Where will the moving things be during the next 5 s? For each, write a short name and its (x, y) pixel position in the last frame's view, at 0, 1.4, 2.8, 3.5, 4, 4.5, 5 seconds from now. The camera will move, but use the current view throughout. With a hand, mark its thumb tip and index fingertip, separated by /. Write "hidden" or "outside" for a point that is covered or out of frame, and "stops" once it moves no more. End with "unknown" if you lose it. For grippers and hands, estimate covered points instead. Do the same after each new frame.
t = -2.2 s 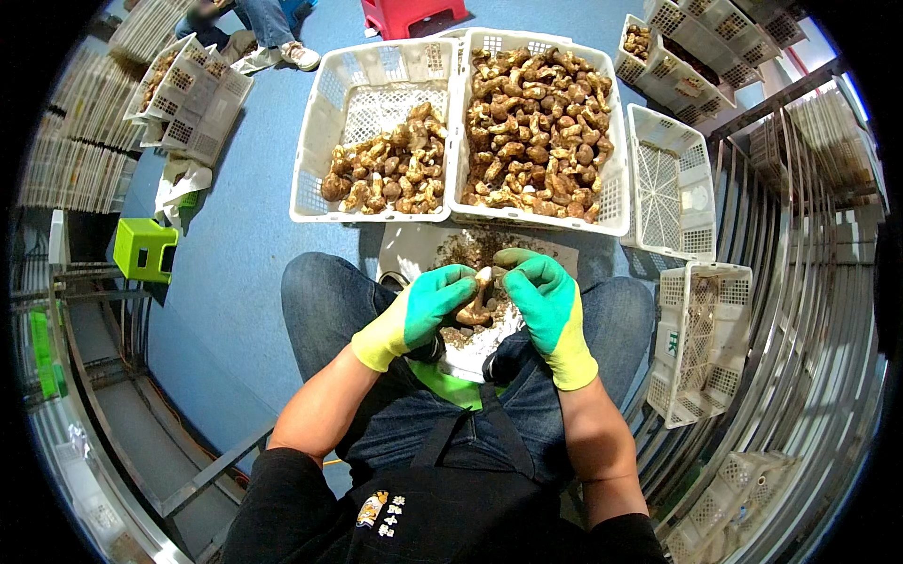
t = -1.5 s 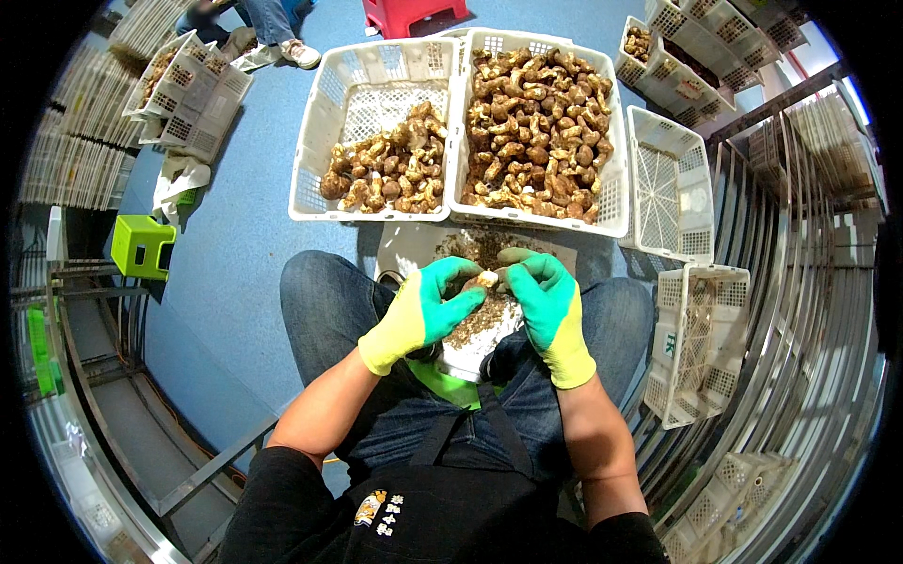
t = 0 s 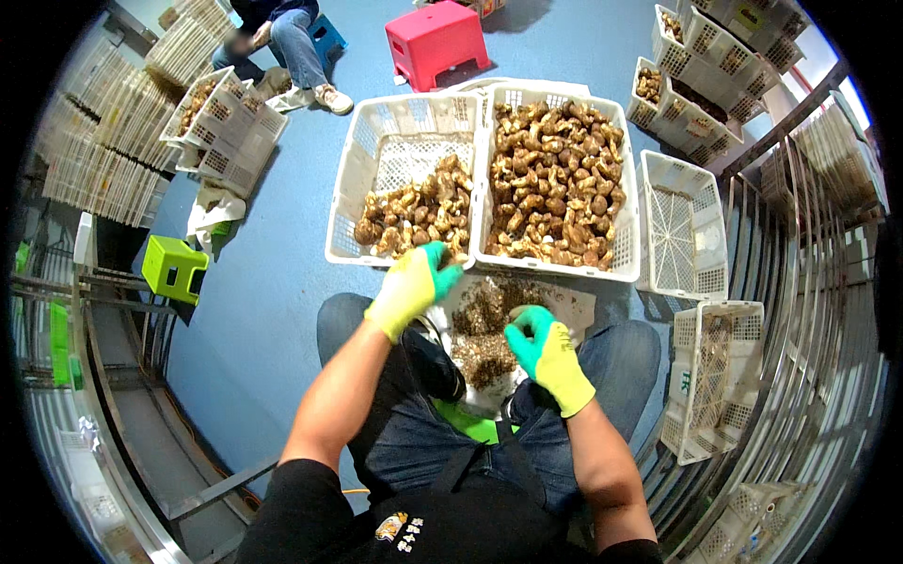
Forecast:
brown mushroom with pale stem: (446, 258) (374, 178) stops
brown mushroom with pale stem: hidden (501, 184) (480, 338) (482, 337) (487, 339) stops
left hand: (458, 267)/(443, 263) (511, 192)/(506, 178) (475, 346)/(474, 323) (477, 350)/(477, 322) (474, 352)/(482, 333) (469, 360)/(486, 342) (471, 360)/(484, 351)
right hand: (510, 330)/(519, 327) (494, 328)/(499, 322) (510, 331)/(507, 333) (509, 334)/(504, 331) (509, 335)/(505, 334) (514, 329)/(510, 323) (513, 330)/(510, 326)

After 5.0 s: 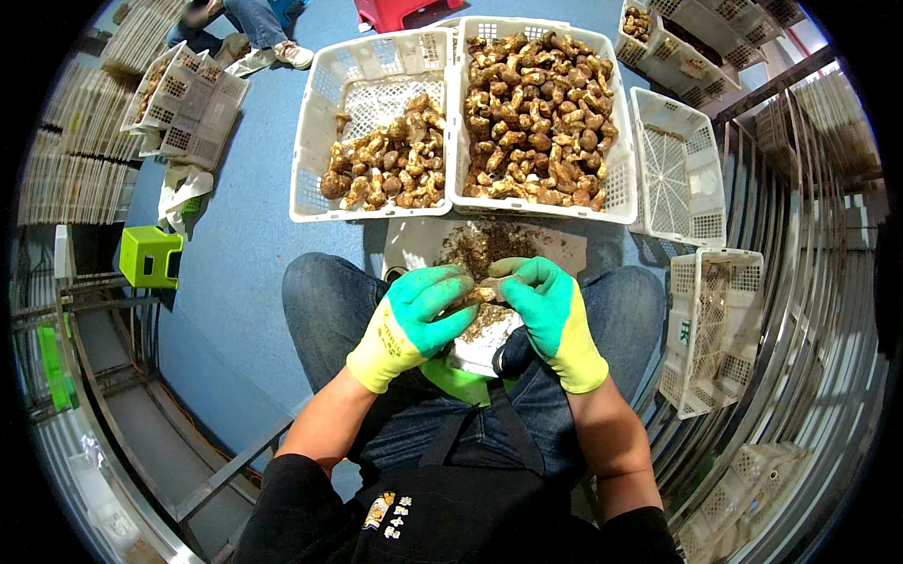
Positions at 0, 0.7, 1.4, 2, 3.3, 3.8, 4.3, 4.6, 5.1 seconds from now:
left hand: (456, 319)/(470, 309) (458, 317)/(472, 304) (458, 317)/(472, 304) (457, 320)/(471, 307) (466, 315)/(474, 291) (465, 317)/(474, 292) (463, 309)/(464, 285) (462, 303)/(466, 288) (465, 306)/(470, 292)

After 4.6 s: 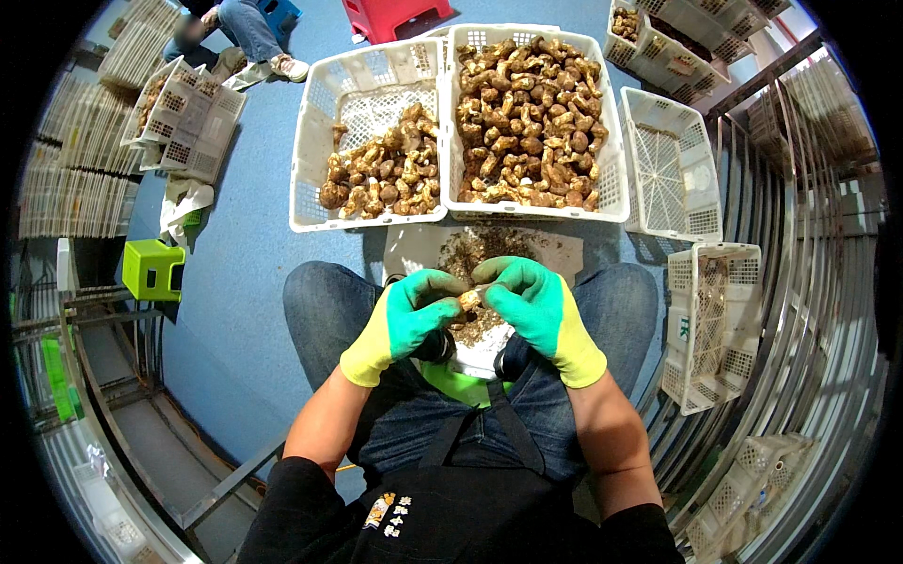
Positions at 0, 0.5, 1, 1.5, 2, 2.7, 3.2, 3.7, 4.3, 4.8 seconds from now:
brown mushroom with pale stem: (467, 302) (470, 305) (460, 313) (457, 314) (454, 311) (456, 309) (460, 302) (447, 307) (453, 310) (454, 311)
left hand: (457, 304)/(461, 290) (459, 307)/(465, 294) (453, 305)/(465, 294) (446, 298)/(466, 292) (442, 295)/(468, 289) (458, 292)/(466, 296) (464, 299)/(462, 298) (442, 284)/(465, 304) (446, 288)/(467, 306) (450, 288)/(466, 301)
right hand: (494, 289)/(488, 287) (492, 292)/(495, 294) (494, 286)/(490, 286) (490, 286)/(486, 284) (482, 292)/(479, 287) (482, 290)/(478, 283) (479, 287)/(476, 279) (494, 277)/(489, 268) (486, 280)/(481, 277) (482, 287)/(479, 277)

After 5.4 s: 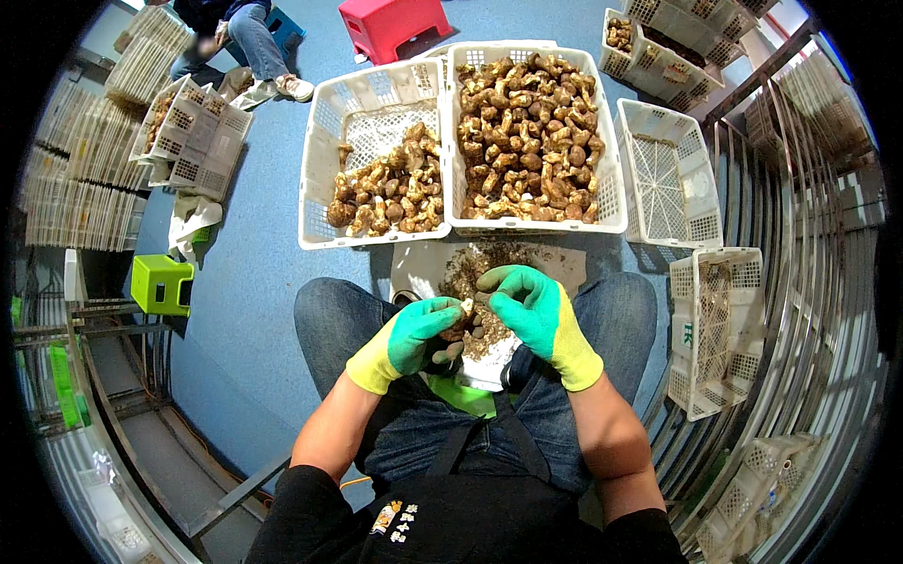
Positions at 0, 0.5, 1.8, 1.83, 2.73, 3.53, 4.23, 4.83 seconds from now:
brown mushroom with pale stem: (459, 320) (466, 317) (338, 184) (337, 183) (364, 161) stops
brown mushroom with pale stem: hidden hidden hidden hidden (529, 182) (470, 299) stops
left hand: (456, 308)/(473, 315) (467, 313)/(471, 326) (342, 166)/(343, 176) (342, 165)/(338, 172) (534, 169)/(531, 166) (471, 314)/(473, 298) (475, 316)/(475, 297) (473, 317)/(473, 289)
right hand: (493, 300)/(494, 301) (491, 301)/(487, 295) (473, 314)/(476, 306) (473, 317)/(477, 307) (485, 322)/(485, 308) (493, 297)/(488, 286) (499, 290)/(497, 287) (499, 292)/(495, 289)

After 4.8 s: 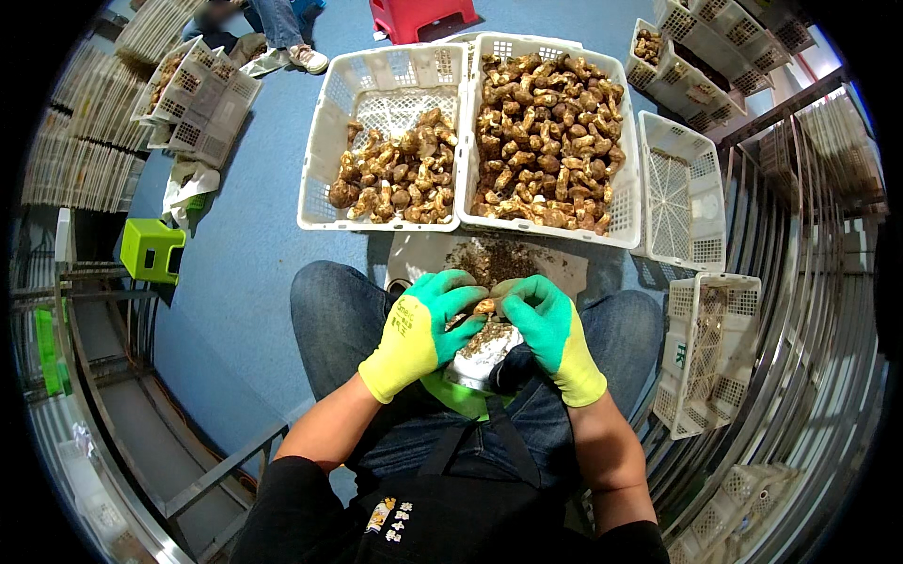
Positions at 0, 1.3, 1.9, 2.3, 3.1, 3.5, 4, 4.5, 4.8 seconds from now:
small metal scraping knife: (501, 307) (509, 304) (515, 308) (510, 308) (504, 300) (503, 298) (510, 293) (501, 296) (511, 289)
left hand: (480, 323)/(484, 294) (465, 326)/(481, 305) (464, 326)/(484, 308) (466, 331)/(485, 310) (480, 320)/(481, 291) (486, 318)/(483, 291) (482, 312)/(489, 304) (478, 307)/(487, 308) (469, 296)/(493, 310)
right hand: (510, 300)/(506, 296) (518, 296)/(511, 291) (522, 297)/(510, 294) (516, 299)/(507, 297) (513, 293)/(510, 293) (515, 291)/(512, 287) (519, 285)/(512, 277) (512, 286)/(506, 283) (519, 283)/(511, 279)

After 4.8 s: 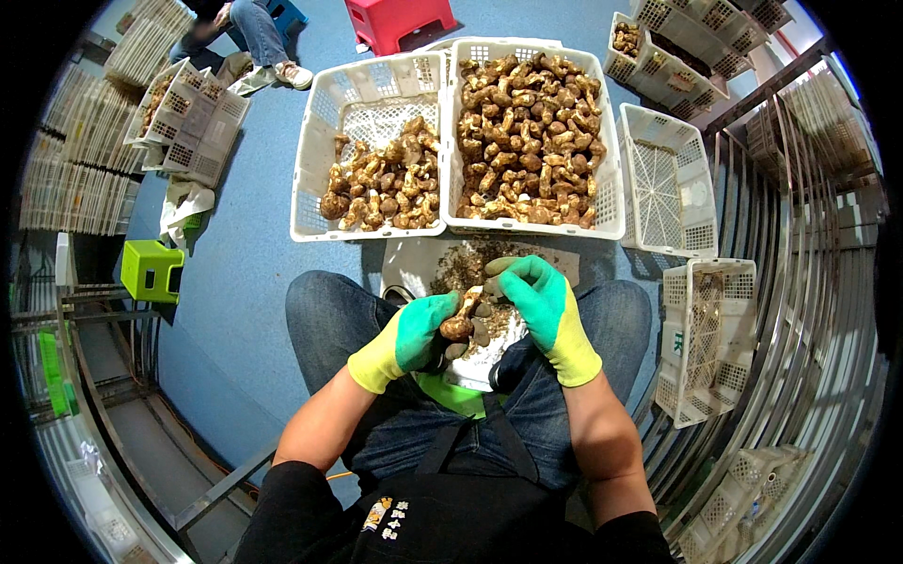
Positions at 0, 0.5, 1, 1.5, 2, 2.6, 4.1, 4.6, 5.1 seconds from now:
brown mushroom with pale stem: (461, 316) (417, 238) (384, 134) (377, 117) stops
thick brown mushroom: hidden hidden hidden hidden (491, 158) (463, 276) (468, 302) stops
small metal scraping knife: (494, 286) hidden hidden hidden hidden (495, 278) (493, 300) (482, 305) (482, 304)
left hand: (454, 296)/(479, 308) (419, 213)/(422, 222) (409, 143)/(407, 141) (519, 174)/(548, 161) (492, 175)/(499, 166) (448, 285)/(455, 256) (456, 319)/(462, 286) stops
right hand: (500, 280)/(494, 276) (493, 291)/(499, 283) (476, 330)/(481, 322) (469, 345)/(475, 339) (457, 334)/(465, 324) (504, 280)/(497, 269) (494, 296)/(493, 298) stops

